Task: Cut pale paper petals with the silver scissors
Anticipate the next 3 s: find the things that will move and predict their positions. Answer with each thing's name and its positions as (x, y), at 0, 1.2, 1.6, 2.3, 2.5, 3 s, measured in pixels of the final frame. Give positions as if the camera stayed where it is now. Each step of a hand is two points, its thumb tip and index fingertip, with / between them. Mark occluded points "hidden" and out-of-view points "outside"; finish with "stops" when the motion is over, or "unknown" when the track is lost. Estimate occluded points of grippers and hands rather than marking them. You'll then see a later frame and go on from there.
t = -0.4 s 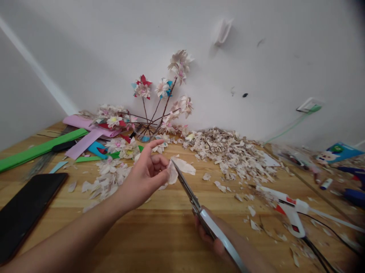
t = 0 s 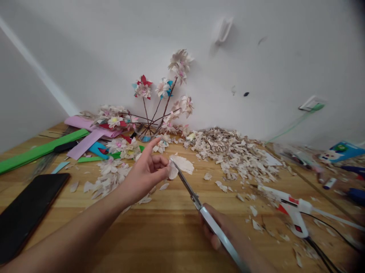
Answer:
silver scissors: hidden (213, 196) (213, 190) (231, 193) (227, 191) (222, 191)
pale paper petal piece: (179, 166) (174, 182) (186, 206) (195, 205) (194, 197) (180, 172)
left hand: (175, 168)/(162, 139) (176, 178)/(168, 147) (185, 209)/(190, 172) (192, 209)/(189, 184) (193, 200)/(183, 182) (179, 175)/(168, 165)

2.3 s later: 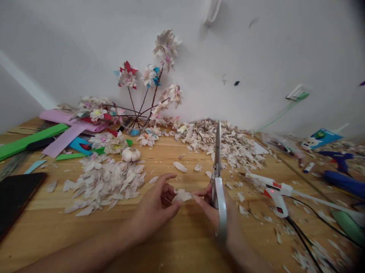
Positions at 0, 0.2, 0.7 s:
silver scissors: (218, 182) (214, 181) (210, 181)
pale paper petal piece: (182, 196) (182, 188) (167, 165)
left hand: (180, 201)/(177, 176) (180, 192)/(171, 175) (166, 168)/(155, 159)

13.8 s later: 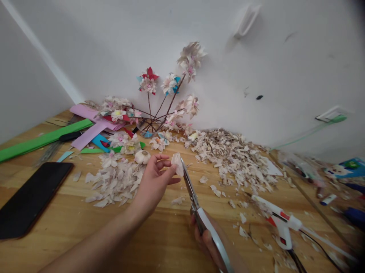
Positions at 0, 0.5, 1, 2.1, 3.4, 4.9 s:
left hand: (179, 163)/(168, 159) (178, 162)/(167, 157) (179, 163)/(166, 157) (182, 166)/(168, 157) (176, 161)/(164, 150) (177, 166)/(168, 154)
right hand: (206, 231)/(191, 227) (201, 230)/(195, 227) (193, 235)/(193, 226) (206, 236)/(199, 228) unknown

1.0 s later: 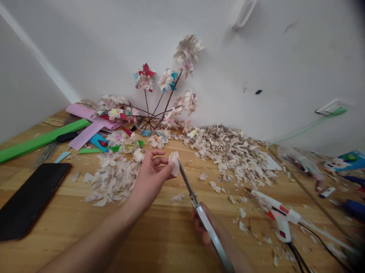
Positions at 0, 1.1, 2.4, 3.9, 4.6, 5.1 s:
pale paper petal piece: (174, 163) (176, 164) (174, 156) (176, 164) (177, 162) (180, 168)
right hand: (193, 231)/(192, 222) (205, 232)/(199, 224) unknown

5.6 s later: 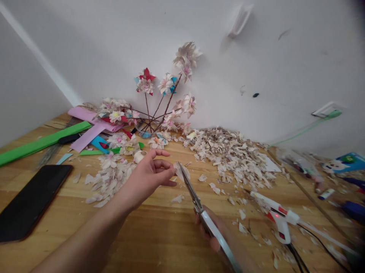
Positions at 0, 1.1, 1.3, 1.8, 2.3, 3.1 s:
silver scissors: (202, 213) (202, 213) (204, 208) (225, 224) outside (238, 266)
left hand: (180, 167)/(169, 156) (184, 174)/(174, 160) (179, 174)/(171, 161) (143, 180)/(146, 167) unknown
right hand: (202, 240)/(198, 227) (199, 235)/(199, 227) (202, 230)/(203, 225) (218, 241)/(222, 241) outside (228, 269)/(232, 272)

